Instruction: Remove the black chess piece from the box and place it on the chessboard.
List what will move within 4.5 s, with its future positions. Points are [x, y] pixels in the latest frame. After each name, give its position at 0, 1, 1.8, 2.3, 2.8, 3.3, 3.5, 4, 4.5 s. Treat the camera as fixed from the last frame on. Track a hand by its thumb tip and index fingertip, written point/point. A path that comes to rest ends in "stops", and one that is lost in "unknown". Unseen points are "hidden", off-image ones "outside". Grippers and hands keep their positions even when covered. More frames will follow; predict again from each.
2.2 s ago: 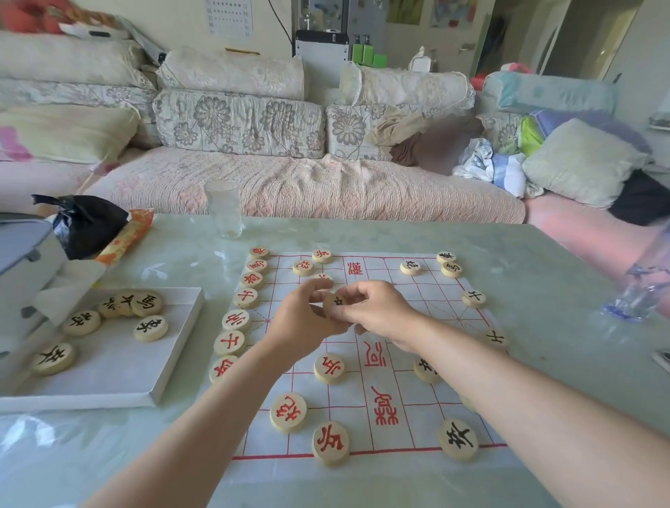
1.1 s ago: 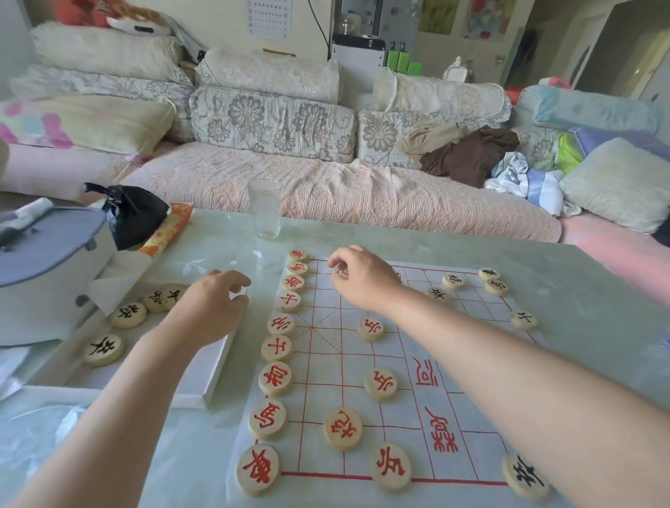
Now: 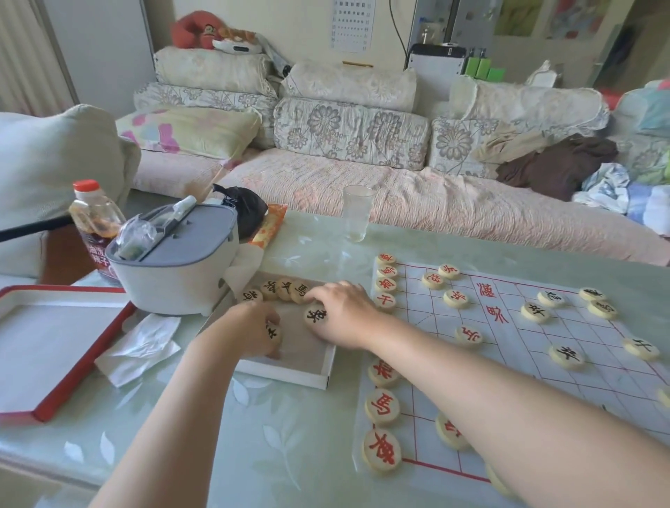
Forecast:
black soldier chess piece: [270, 331] [511, 346] [658, 398] [608, 365] [565, 286] [522, 279] stops
black elephant chess piece: [316, 315] [610, 343] outside outside stops
left hand: [277, 349]/[278, 316] [527, 357]/[511, 321] outside/[662, 379] [620, 389]/[617, 351] [533, 328]/[533, 314] [523, 331]/[513, 311] [522, 320]/[514, 301] [402, 293]/[394, 281] [273, 302]/[278, 282]
right hand: [306, 318]/[303, 293] [602, 349]/[598, 317] outside [616, 369]/[616, 357] [558, 289]/[562, 283] [517, 280]/[518, 274] [519, 277]/[517, 260] [407, 268]/[400, 261] [303, 299]/[293, 280]

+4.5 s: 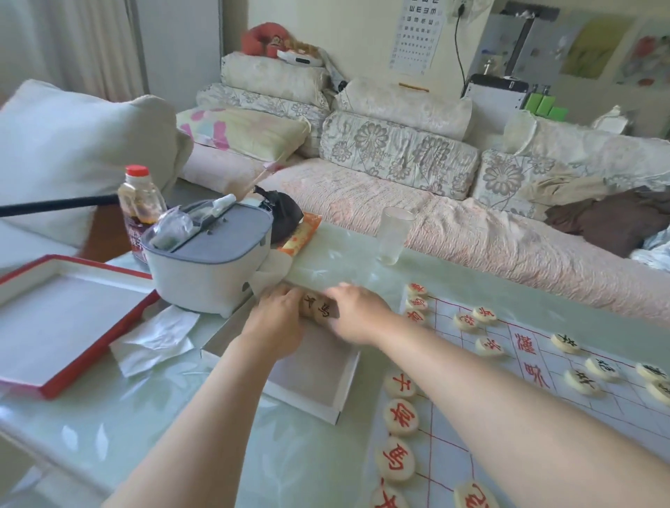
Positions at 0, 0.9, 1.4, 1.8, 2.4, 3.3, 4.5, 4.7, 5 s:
black horse chess piece: [326, 309] [348, 323] [455, 350] [660, 441] outside hidden outside stops
black chariot chess piece: [310, 304] [319, 304] [417, 338] [592, 426] outside outside hidden hidden hidden
left hand: [293, 316]/[301, 295] [327, 318]/[321, 304] [426, 338]/[415, 325] [632, 440]/[609, 421] outside outside [457, 385]/[453, 365] [360, 336]/[364, 319] [281, 318]/[294, 297]
right hand: [325, 318]/[317, 295] [341, 330]/[341, 309] [450, 365]/[452, 339] [666, 456]/[658, 420] outside outside [517, 420]/[504, 413] [424, 364]/[414, 354] [337, 335]/[331, 312]

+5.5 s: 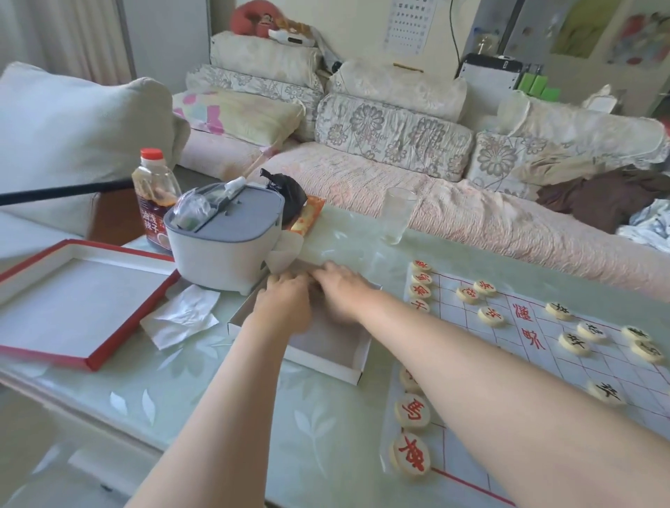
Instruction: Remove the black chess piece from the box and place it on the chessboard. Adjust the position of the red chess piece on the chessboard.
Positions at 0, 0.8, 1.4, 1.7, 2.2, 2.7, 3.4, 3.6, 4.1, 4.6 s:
black elephant chess piece: [315, 283] [415, 301] [657, 379] outside outside [668, 370] stops
black general chess piece: hidden [375, 304] [627, 372] outside [653, 387] outside outside outside outside outside
left hand: [301, 302]/[303, 276] [387, 314]/[379, 287] [650, 384]/[629, 354] outside [666, 402]/[658, 371] outside outside outside outside [576, 422]/[570, 409]
right hand: [325, 298]/[311, 278] [406, 313]/[409, 287] [651, 383]/[655, 371] outside [667, 368]/outside outside outside outside outside [610, 433]/[588, 425]

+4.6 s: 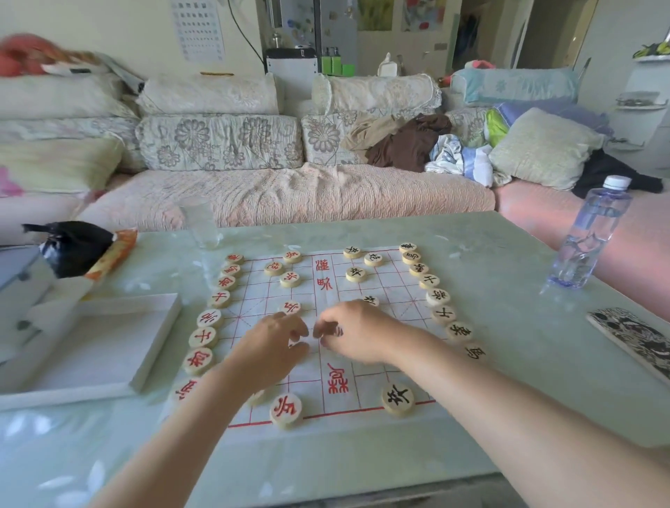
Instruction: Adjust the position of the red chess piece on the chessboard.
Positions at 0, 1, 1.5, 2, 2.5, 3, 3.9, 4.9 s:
left hand: [309, 339]/[310, 330] [274, 434]/[272, 392] [263, 355]/[265, 337] [276, 358]/[280, 337] [281, 360]/[282, 327] [286, 361]/[286, 335] [272, 315]/[275, 303] [280, 313]/[283, 294]
right hand: [323, 336]/[313, 337] [279, 433]/[279, 393] [290, 350]/[293, 324] [272, 356]/[273, 311] [287, 358]/[268, 318] [284, 360]/[274, 321] [314, 310]/[291, 285] [286, 311]/[282, 281]

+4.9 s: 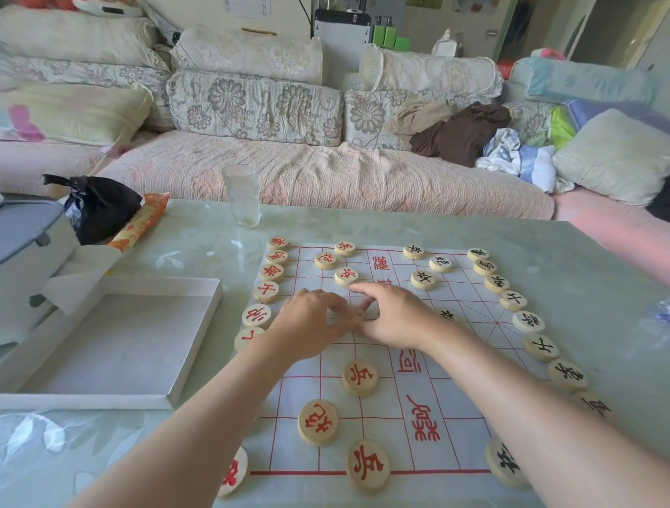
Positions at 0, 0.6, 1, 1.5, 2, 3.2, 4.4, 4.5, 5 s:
left hand: [345, 320]/[347, 297] [353, 322]/[348, 296] [332, 287]/[335, 269] [332, 282]/[340, 259] [342, 283]/[345, 261] [333, 246]/[336, 236] [319, 264]/[315, 244] [323, 262]/[316, 247] [313, 258]/[316, 236]
right hand: [352, 319]/[347, 280] [353, 324]/[346, 305] [367, 281]/[365, 265] [353, 277]/[340, 261] [347, 281]/[344, 253] [341, 249]/[345, 227] [315, 262]/[319, 252] [315, 263]/[319, 255] [321, 256]/[323, 240]

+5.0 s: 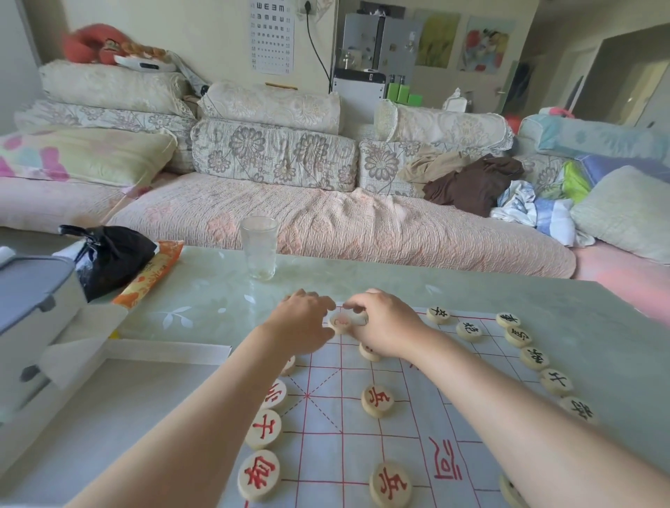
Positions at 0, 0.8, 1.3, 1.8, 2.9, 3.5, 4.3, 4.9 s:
left hand: [334, 324]/[336, 299] outside/[327, 498] outside/[341, 498] outside outside outside outside outside
right hand: [342, 324]/[344, 303] outside/[338, 505] outside outside outside outside outside outside

